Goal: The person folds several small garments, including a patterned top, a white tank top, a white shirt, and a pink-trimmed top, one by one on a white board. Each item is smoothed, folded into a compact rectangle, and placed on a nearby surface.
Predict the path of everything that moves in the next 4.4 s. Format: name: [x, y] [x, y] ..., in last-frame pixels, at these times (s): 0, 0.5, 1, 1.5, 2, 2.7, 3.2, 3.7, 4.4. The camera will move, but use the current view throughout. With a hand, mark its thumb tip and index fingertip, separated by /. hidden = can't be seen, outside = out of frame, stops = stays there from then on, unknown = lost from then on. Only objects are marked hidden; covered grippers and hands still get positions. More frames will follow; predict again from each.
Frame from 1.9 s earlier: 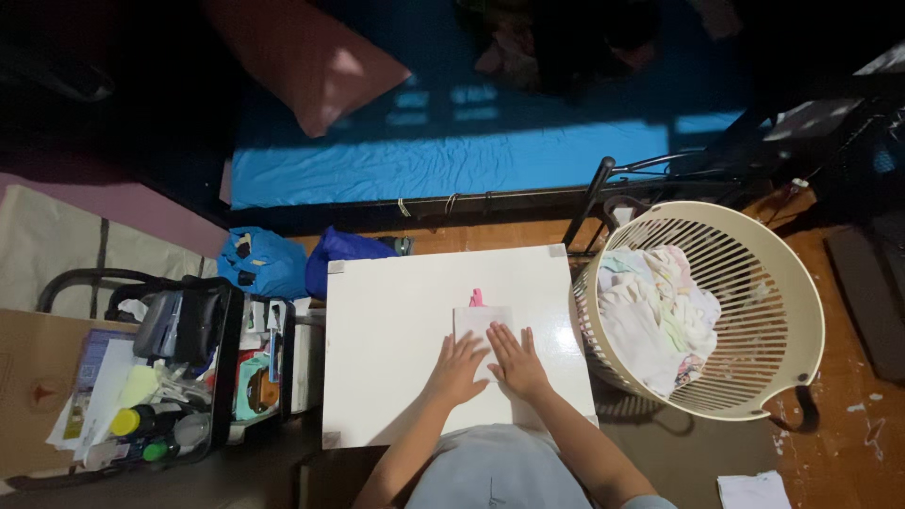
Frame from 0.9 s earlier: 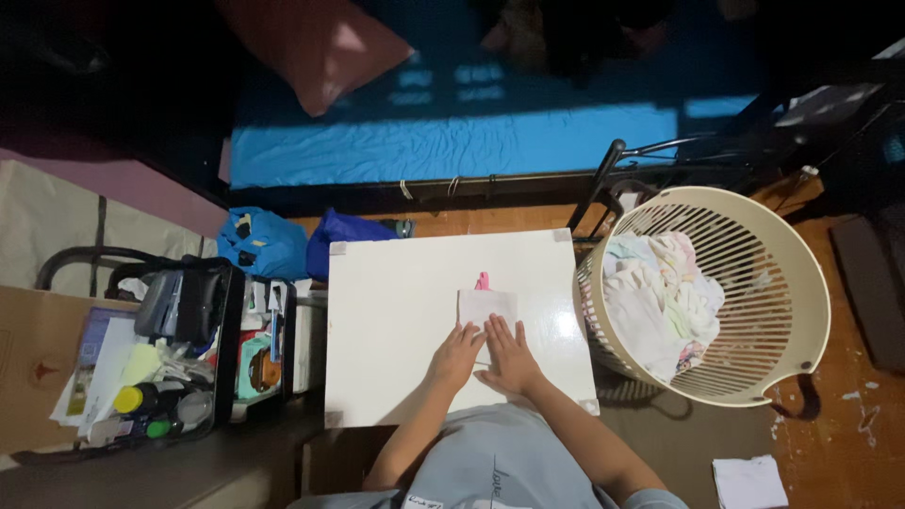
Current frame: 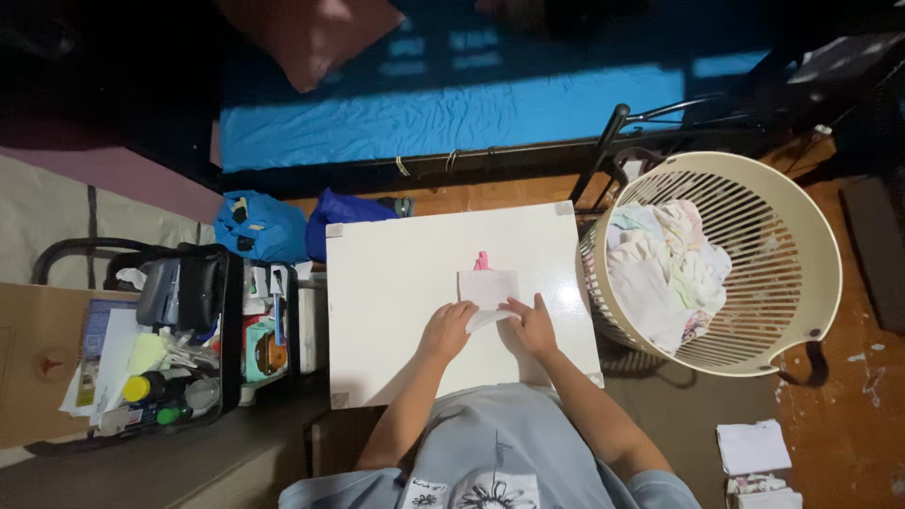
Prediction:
pink-trimmed white top: [488, 294] [491, 293] [489, 302] [487, 301] [497, 305] [574, 353] [754, 480] [796, 506] [815, 432]
left hand: [466, 330]/[474, 309] [463, 306]/[460, 296] [464, 301]/[454, 296] [485, 317]/[477, 289] [490, 312]/[476, 292] [562, 350]/[551, 349] [742, 482]/[716, 468] outside [818, 438]/[805, 438]
right hand: [512, 319]/[502, 310] [516, 309]/[519, 304] [514, 299]/[521, 287] [489, 315]/[496, 285] [514, 316]/[526, 299] [573, 360]/[578, 359] [764, 490]/[765, 487] outside/[802, 508] [827, 450]/[845, 445]

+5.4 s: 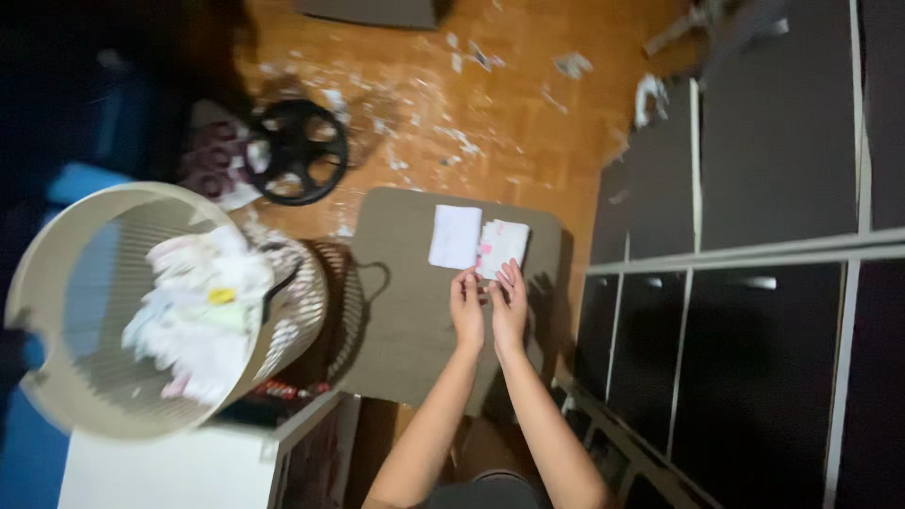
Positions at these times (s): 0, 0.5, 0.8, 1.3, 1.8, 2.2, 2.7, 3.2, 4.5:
white tank top: [212, 358] [212, 358] [212, 358] [212, 358] [288, 333] [265, 356] [92, 434] outside outside
left hand: [469, 277]/[474, 268] [324, 413]/[331, 390] [214, 471]/[224, 446] [205, 410]/[211, 397] [269, 310]/[241, 302] [254, 326]/[236, 323] [53, 422]/[56, 400] outside outside
right hand: [492, 287]/[513, 261] [364, 406]/[381, 363] [251, 452]/[260, 410] [235, 414]/[241, 387] [252, 323]/[252, 303] [237, 311]/[231, 294] [107, 389]/[96, 366] outside outside

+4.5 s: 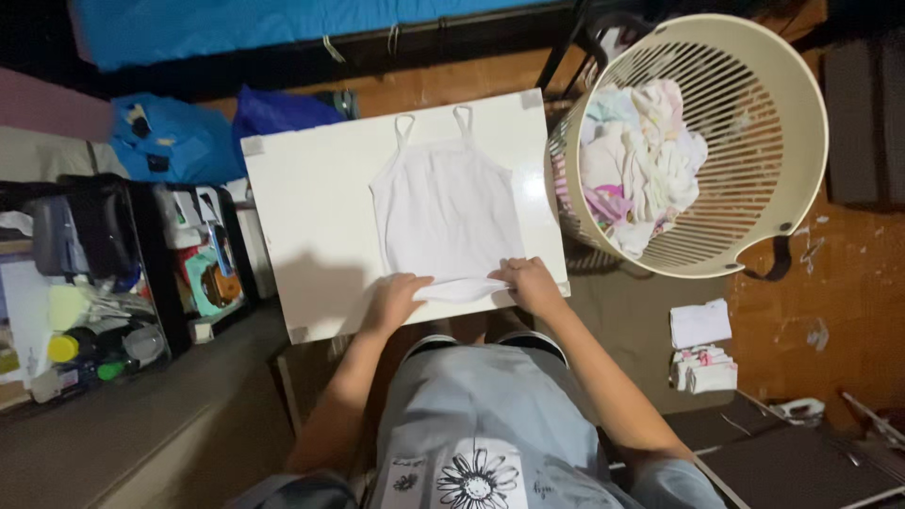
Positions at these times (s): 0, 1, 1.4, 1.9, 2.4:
left hand: [426, 300]/[432, 276] [432, 215]/[420, 187] [448, 212]/[430, 173] [435, 234]/[430, 206] [432, 242]/[429, 233]
right hand: [507, 290]/[486, 272] [441, 223]/[452, 188] [452, 190]/[459, 155] [470, 230]/[478, 196] [500, 228]/[497, 217]

